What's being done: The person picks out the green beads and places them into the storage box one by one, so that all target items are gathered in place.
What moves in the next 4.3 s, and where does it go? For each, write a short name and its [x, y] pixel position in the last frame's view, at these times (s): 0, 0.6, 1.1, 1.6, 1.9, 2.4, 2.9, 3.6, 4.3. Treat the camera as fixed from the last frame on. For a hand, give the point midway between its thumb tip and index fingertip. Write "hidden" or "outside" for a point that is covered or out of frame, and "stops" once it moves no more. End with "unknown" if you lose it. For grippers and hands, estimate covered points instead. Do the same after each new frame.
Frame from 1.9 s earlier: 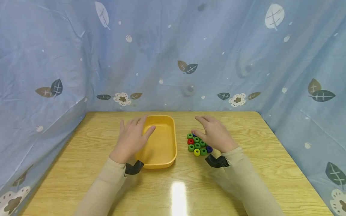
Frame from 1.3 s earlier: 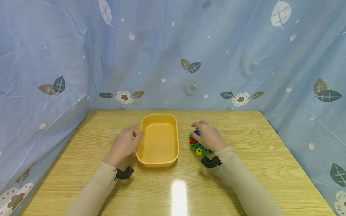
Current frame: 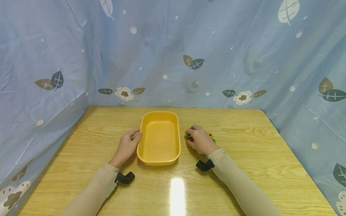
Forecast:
green bead: [188, 137] [189, 135] [183, 126] [162, 124] [155, 123] [151, 126] stops
right hand: [187, 138] [188, 136] [181, 127] [160, 124] [152, 126] [149, 129] [148, 129] [151, 124] [180, 126]

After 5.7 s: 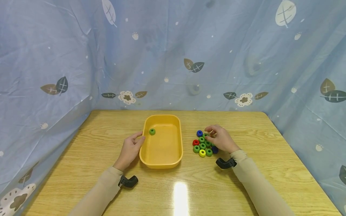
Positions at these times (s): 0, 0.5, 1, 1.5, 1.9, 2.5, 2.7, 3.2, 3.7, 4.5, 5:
green bead: [205, 136] [205, 136] [205, 136] [206, 135] [206, 134] [204, 131] [201, 131] [199, 133] [196, 133] [172, 129] [160, 128]
right hand: [207, 134] [207, 135] [207, 135] [206, 135] [207, 133] [203, 131] [202, 132] [198, 133] [195, 134] [171, 130] [158, 128]

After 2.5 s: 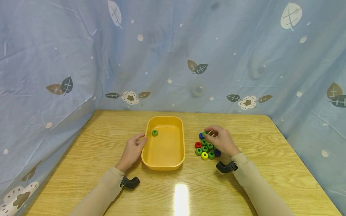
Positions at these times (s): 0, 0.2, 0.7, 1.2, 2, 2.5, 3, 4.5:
green bead: [206, 133] [204, 134] [201, 135] [199, 136] [174, 130] [163, 129] [161, 130] [160, 133]
right hand: [206, 134] [204, 134] [201, 135] [198, 136] [173, 131] [161, 130] stops

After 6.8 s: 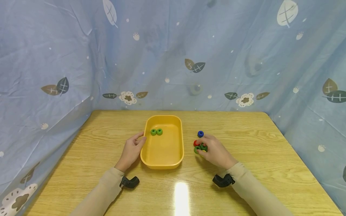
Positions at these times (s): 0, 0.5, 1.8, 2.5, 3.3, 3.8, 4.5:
green bead: [197, 150] [197, 149] [195, 150] [194, 146] [191, 140] [178, 132] [162, 130]
right hand: [197, 149] [197, 151] [194, 151] [194, 148] [189, 141] [176, 134] [160, 132]

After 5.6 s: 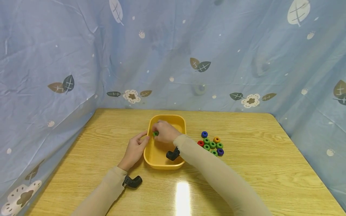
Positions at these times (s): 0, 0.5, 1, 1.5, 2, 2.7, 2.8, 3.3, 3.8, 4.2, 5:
right hand: [153, 136] [154, 137] [153, 134] [157, 132] [166, 132] [186, 135] [189, 136] [201, 141] [205, 143] [206, 145] [204, 149]

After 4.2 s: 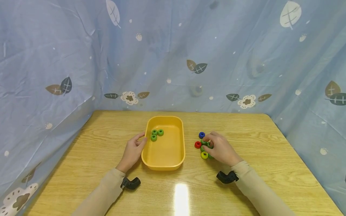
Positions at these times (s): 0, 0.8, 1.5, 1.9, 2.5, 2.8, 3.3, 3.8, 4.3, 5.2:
green bead: [203, 149] [204, 148] [203, 149] [203, 145] [202, 142] [199, 142] [190, 137] [176, 132] [167, 129] [161, 132]
right hand: [203, 146] [201, 150] [201, 149] [201, 146] [200, 143] [198, 144] [188, 139] [174, 134] [164, 130] [158, 135]

